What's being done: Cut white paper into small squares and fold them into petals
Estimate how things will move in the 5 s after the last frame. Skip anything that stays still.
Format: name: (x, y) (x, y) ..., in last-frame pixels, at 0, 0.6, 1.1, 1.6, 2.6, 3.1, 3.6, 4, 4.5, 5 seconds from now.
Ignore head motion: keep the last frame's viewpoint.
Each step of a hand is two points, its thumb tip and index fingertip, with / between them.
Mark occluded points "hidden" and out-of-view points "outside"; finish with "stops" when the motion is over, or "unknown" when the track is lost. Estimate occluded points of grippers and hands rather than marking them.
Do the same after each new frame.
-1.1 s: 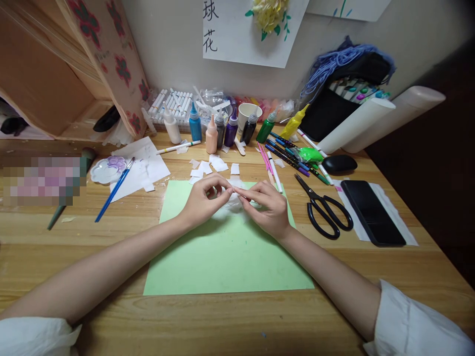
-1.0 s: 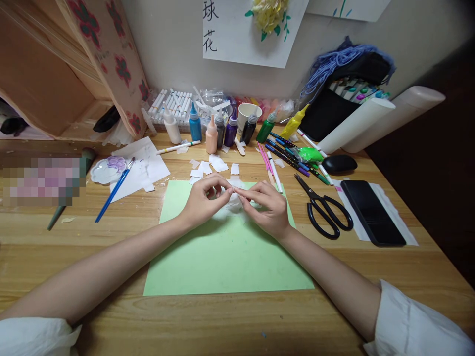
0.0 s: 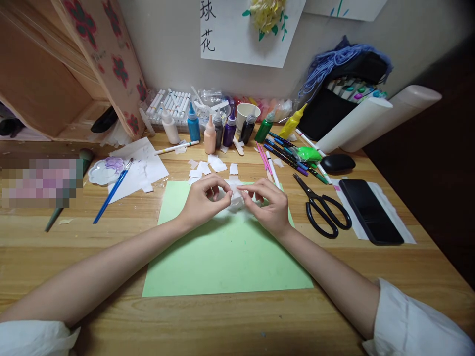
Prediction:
right hand: (243, 194)/(236, 190) (240, 196)/(237, 198) (241, 196)/(238, 195) (240, 195)/(237, 195) (239, 196)/(235, 196) (239, 197)/(236, 197) (240, 196)/(236, 196) (241, 195)/(238, 197) (239, 198)/(241, 203) (241, 196)/(242, 200)

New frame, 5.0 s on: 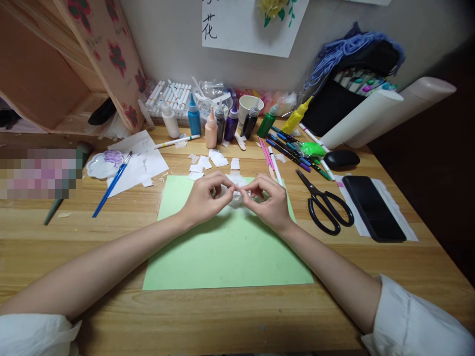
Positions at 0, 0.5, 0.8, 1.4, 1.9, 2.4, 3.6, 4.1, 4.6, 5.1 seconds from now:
small white tissue paper square: (195, 176) (195, 176) (195, 176) (195, 176) (195, 176) (195, 176) hidden (197, 175) (239, 184) (241, 185)
left hand: (237, 189)/(236, 192) (238, 191)/(235, 194) (236, 191)/(233, 193) (234, 193)/(233, 194) (234, 192)/(232, 194) (235, 194)/(232, 195) (202, 161)/(202, 166) (189, 177)/(192, 180) (238, 186)/(237, 191) (240, 190)/(234, 192)
right hand: (242, 190)/(243, 195) (242, 191)/(243, 195) (241, 192)/(243, 198) (240, 192)/(242, 197) (240, 193)/(238, 192) (242, 192)/(242, 195) (250, 183)/(251, 194) (248, 184)/(247, 188) (243, 189)/(241, 185) (242, 190)/(244, 192)

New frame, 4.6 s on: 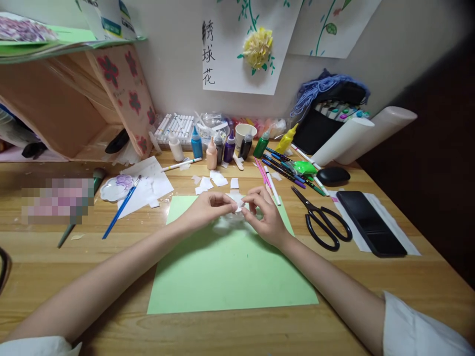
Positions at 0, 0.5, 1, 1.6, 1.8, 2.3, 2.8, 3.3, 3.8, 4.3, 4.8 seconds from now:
small white tissue paper square: (238, 204) (240, 205) (241, 209) (233, 205) (233, 206) (235, 210) (235, 212) stops
left hand: (238, 206)/(238, 210) (240, 209)/(235, 211) (238, 214)/(237, 213) (232, 205)/(232, 206) (231, 206)/(230, 209) (231, 208)/(230, 213) (232, 209)/(229, 213) (232, 209)/(230, 213) (231, 209)/(229, 213) (232, 209)/(229, 213) (237, 212)/(239, 210)
right hand: (243, 208)/(241, 205) (242, 209)/(243, 211) (247, 208)/(242, 204) (242, 212)/(231, 202) (242, 213)/(231, 204) (240, 213)/(236, 209) (240, 214)/(237, 210) (241, 213)/(239, 213) (241, 214)/(239, 213) (241, 213)/(241, 214) (242, 211)/(243, 212)

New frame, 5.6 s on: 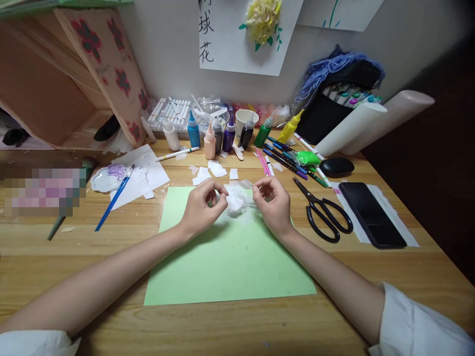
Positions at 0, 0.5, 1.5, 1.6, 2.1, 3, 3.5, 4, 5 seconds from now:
left hand: (224, 196)/(225, 197) (232, 196)/(228, 203) (222, 199)/(220, 200) (223, 197)/(221, 192) (232, 200)/(232, 199) (233, 199)/(233, 203) stops
right hand: (253, 188)/(255, 189) (244, 198)/(245, 199) (255, 185)/(258, 186) (252, 188)/(254, 188) (242, 200)/(243, 202) stops

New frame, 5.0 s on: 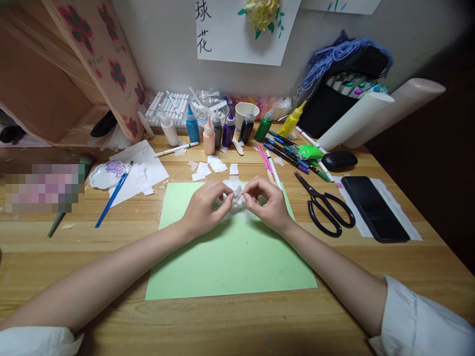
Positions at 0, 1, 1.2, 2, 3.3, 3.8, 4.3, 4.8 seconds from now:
left hand: (232, 197)/(233, 201) (236, 199)/(236, 200) (234, 197)/(234, 199) (226, 193)/(224, 197) (235, 198)/(235, 199) stops
right hand: (244, 196)/(245, 197) (241, 197)/(242, 198) (244, 195)/(244, 196) (254, 183)/(255, 184) (240, 200)/(240, 200) (240, 198)/(242, 204) stops

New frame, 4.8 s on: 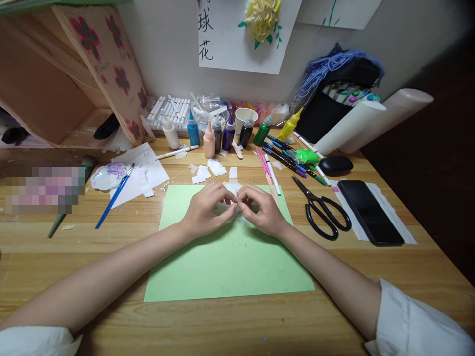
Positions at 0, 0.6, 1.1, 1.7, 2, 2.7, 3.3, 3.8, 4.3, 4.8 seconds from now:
left hand: (234, 205)/(233, 205) (234, 206)/(233, 206) (235, 206)/(233, 205) (236, 207)/(236, 207) (237, 208)/(236, 208) (236, 210)/(236, 208) (228, 198)/(225, 205) (218, 192)/(216, 200) (198, 179)/(195, 179) (194, 180)/(193, 185)
right hand: (239, 204)/(242, 209) (239, 205)/(243, 210) (240, 203)/(242, 209) (240, 202)/(242, 210) (241, 201)/(242, 211) (238, 206)/(241, 212) (248, 193)/(251, 205) (252, 192)/(257, 205) (245, 199)/(251, 203) (243, 198)/(249, 203)

